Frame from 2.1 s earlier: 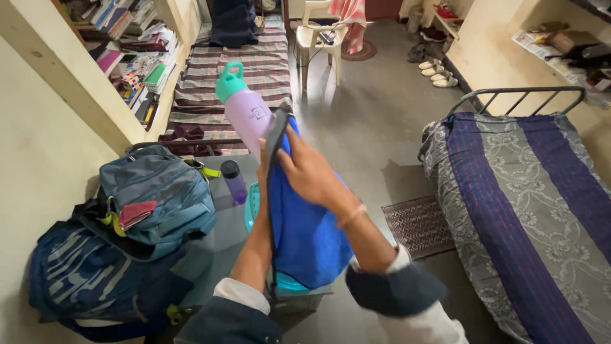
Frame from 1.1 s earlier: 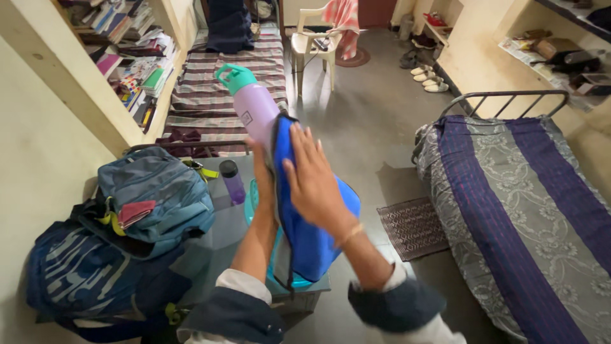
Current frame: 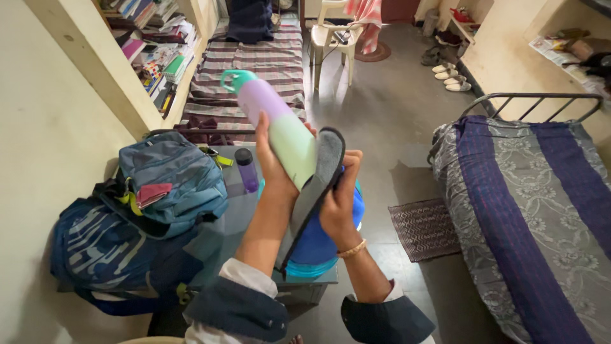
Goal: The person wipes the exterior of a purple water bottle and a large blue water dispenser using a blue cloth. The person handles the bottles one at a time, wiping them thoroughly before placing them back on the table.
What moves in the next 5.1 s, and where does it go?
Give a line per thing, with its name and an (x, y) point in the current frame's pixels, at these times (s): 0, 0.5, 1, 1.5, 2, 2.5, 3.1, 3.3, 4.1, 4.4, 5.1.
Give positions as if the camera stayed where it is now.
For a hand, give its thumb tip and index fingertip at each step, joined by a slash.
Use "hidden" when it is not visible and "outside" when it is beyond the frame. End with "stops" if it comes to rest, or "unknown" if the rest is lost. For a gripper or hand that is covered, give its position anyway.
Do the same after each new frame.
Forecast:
lilac and green bottle with teal lid: (282, 130) (264, 123) (278, 105) (302, 105) (332, 103) (335, 93) (301, 148) (300, 147) hidden hidden hidden
translucent purple bottle with black cap: (247, 170) (247, 170) (247, 170) (247, 170) (247, 170) (247, 170) (247, 170) (251, 167) (286, 98) (308, 140) (311, 158)
blue and grey cloth: (318, 208) (323, 208) (359, 222) (355, 216) (357, 168) (364, 133) (316, 161) (317, 161) (374, 90) (341, 118) (336, 142)
left hand: (257, 112)/(296, 120) (248, 115)/(283, 112) (297, 106)/(273, 91) (329, 119)/(301, 99) (348, 135)/(323, 94) (300, 109)/(294, 105) (259, 165)/(246, 137) (256, 166)/(245, 147) (267, 69)/(256, 42) (304, 108)/(298, 83) (324, 148)/(318, 111)
right hand: (325, 185)/(331, 162) (336, 163)/(344, 139) (389, 155)/(376, 154) (357, 158)/(357, 153) (313, 104)/(338, 63) (325, 95)/(334, 63) (299, 155)/(295, 130) (301, 156)/(296, 131) (396, 56)/(383, 70) (334, 77)/(320, 69) (290, 105)/(293, 106)

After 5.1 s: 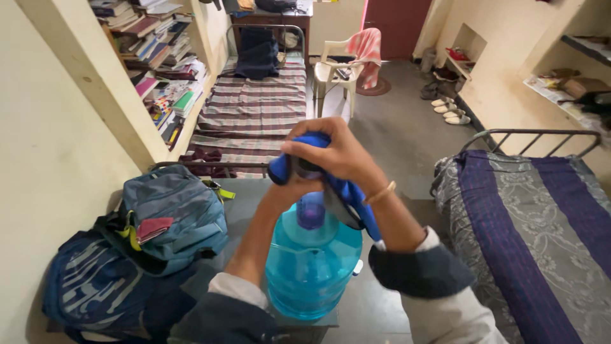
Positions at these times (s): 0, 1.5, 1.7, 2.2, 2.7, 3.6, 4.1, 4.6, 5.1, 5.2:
translucent purple bottle with black cap: (310, 191) (308, 190) (304, 189) (307, 193) (308, 189) (305, 196) (310, 191) (307, 169) (300, 174) (298, 171)
blue and grey cloth: (334, 182) (352, 168) (308, 151) (323, 168) (310, 149) (324, 178) (330, 176) (325, 222) (325, 193) (325, 205)
left hand: (323, 183)/(317, 147) (313, 166)/(296, 148) (313, 167)/(310, 151) (327, 185)/(309, 144) (321, 184)/(313, 149) (326, 178)/(319, 154) (327, 189)/(325, 156) (314, 168)/(307, 141) (274, 140)/(303, 128) (268, 134)/(305, 138)
right hand: (289, 146)/(292, 146) (299, 156)/(292, 148) (291, 149)/(287, 134) (290, 168)/(288, 154) (280, 150)/(295, 129) (290, 132)/(296, 131) (337, 139)/(310, 132) (308, 239)/(303, 195) (301, 188)/(328, 143) (287, 224)/(306, 172)

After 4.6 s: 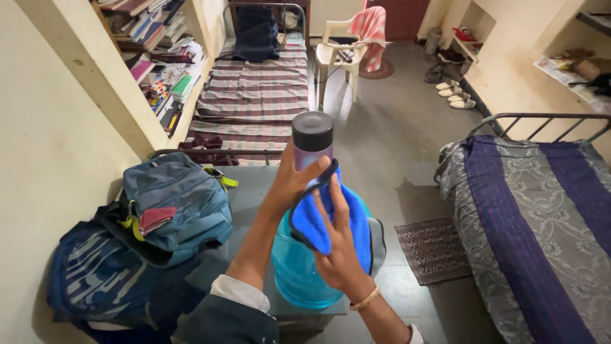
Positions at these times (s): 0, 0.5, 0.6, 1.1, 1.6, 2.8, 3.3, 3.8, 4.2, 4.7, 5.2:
translucent purple bottle with black cap: (313, 162) (308, 169) (305, 165) (311, 160) (310, 163) (307, 165) (314, 171) (321, 167) (311, 173) (322, 143) (314, 156)
blue and grey cloth: (334, 218) (336, 189) (336, 201) (342, 192) (328, 221) (319, 235) (335, 238) (316, 234) (329, 247) (322, 219) (320, 231)
left hand: (322, 162)/(314, 133) (282, 134)/(310, 121) (274, 127)/(312, 130) (295, 116)/(314, 115) (294, 121)/(323, 122) (323, 107)/(321, 131) (348, 130)/(336, 142) (350, 130)/(338, 138) (344, 138)/(332, 146) (346, 92)/(332, 100) (324, 100)/(306, 107)
right hand: (317, 235)/(312, 190) (311, 184)/(338, 136) (297, 221)/(315, 167) (314, 167)/(330, 134) (302, 197)/(318, 163) (284, 196)/(313, 159) (304, 205)/(293, 166) (296, 189)/(307, 168) (309, 214)/(285, 201) (298, 168)/(320, 135) (296, 182)/(336, 150)

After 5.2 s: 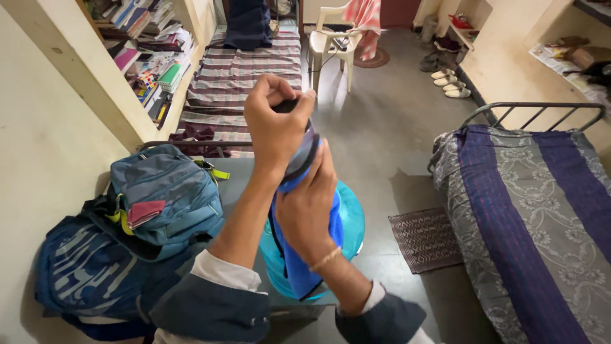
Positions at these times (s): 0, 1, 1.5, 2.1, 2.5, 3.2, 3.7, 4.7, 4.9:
translucent purple bottle with black cap: (299, 148) (303, 145) (303, 153) (302, 149) (311, 162) (308, 149) (275, 158) (282, 160) (277, 161)
blue and grey cloth: (305, 225) (303, 234) (312, 227) (305, 233) (316, 232) (308, 225) (304, 245) (313, 238) (333, 225)
left hand: (309, 89)/(289, 97) (320, 97)/(299, 119) (316, 114)/(284, 128) (322, 108)/(289, 130) (335, 120)/(297, 135) (327, 102)/(303, 124) (261, 110)/(238, 104) (252, 130)/(275, 134) (249, 137)/(270, 136)
right hand: (282, 174)/(321, 142) (278, 162)/(314, 128) (302, 195)/(289, 176) (277, 163)/(303, 132) (313, 209)/(297, 190) (281, 158)/(298, 129) (279, 212)/(298, 166) (362, 166)/(337, 173) (386, 146)/(355, 156)

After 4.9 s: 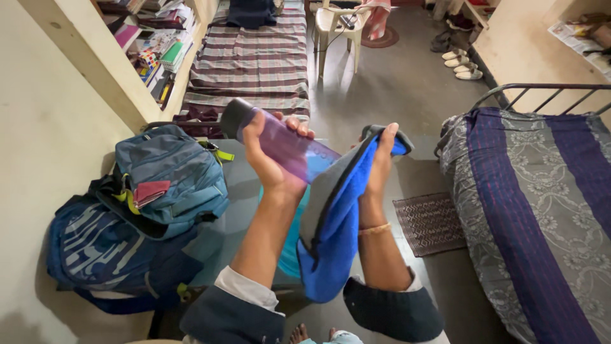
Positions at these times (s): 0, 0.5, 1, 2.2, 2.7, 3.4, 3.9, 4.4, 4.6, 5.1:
translucent purple bottle with black cap: (284, 143) (271, 119) (278, 124) (281, 133) (276, 135) (263, 116) (283, 124) (301, 132) (288, 121) (271, 129)
blue and grey cloth: (339, 210) (307, 226) (307, 228) (319, 225) (314, 217) (318, 213) (316, 223) (322, 219) (318, 218) (322, 217)
left hand: (257, 117)/(278, 117) (251, 89)/(249, 88) (272, 92)/(264, 88) (277, 103)/(268, 100) (273, 107)/(264, 100) (251, 91)/(247, 89) (291, 99)/(279, 93) (314, 108)/(304, 100) (307, 105)/(289, 94) (257, 97)/(262, 102)
right hand: (396, 130)/(363, 141) (323, 168)/(328, 159) (319, 165)/(320, 184) (328, 176)/(332, 157) (322, 177)/(327, 156) (382, 188)/(332, 164) (374, 191)/(330, 170) (394, 158)/(329, 145) (391, 183)/(332, 164) (317, 202)/(331, 172)

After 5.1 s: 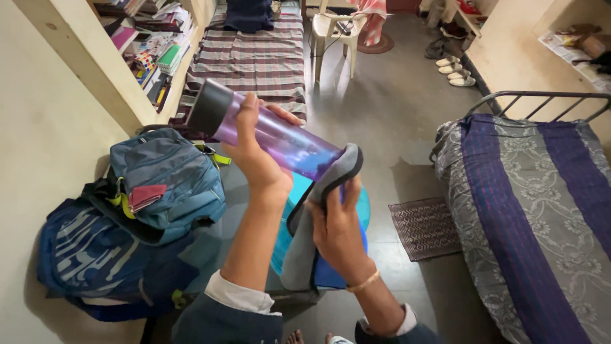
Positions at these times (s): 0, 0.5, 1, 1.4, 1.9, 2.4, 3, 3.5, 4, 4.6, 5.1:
translucent purple bottle with black cap: (269, 132) (295, 144) (325, 159) (311, 151) (304, 155) (340, 141) (297, 133) (291, 132) (308, 148) (263, 97) (271, 157)
blue and grey cloth: (320, 220) (318, 240) (331, 275) (322, 235) (332, 274) (322, 230) (320, 215) (325, 212) (315, 222) (301, 211) (308, 199)
left hand: (255, 100)/(260, 105) (312, 133)/(311, 123) (346, 153)/(355, 135) (344, 142)/(325, 126) (303, 121)/(323, 120) (335, 154)/(338, 127) (265, 128)/(301, 122) (284, 128)/(291, 119) (294, 146)/(310, 132) (269, 104)/(253, 83) (281, 164)/(264, 151)
right hand: (314, 206)/(328, 175) (308, 202)/(315, 173) (319, 242)/(297, 209) (312, 178)/(345, 157) (349, 184)/(324, 182) (352, 165)/(370, 150) (295, 200)/(298, 153) (304, 157)/(309, 107) (318, 128)/(331, 80) (323, 165)/(326, 149) (334, 170)/(345, 153)

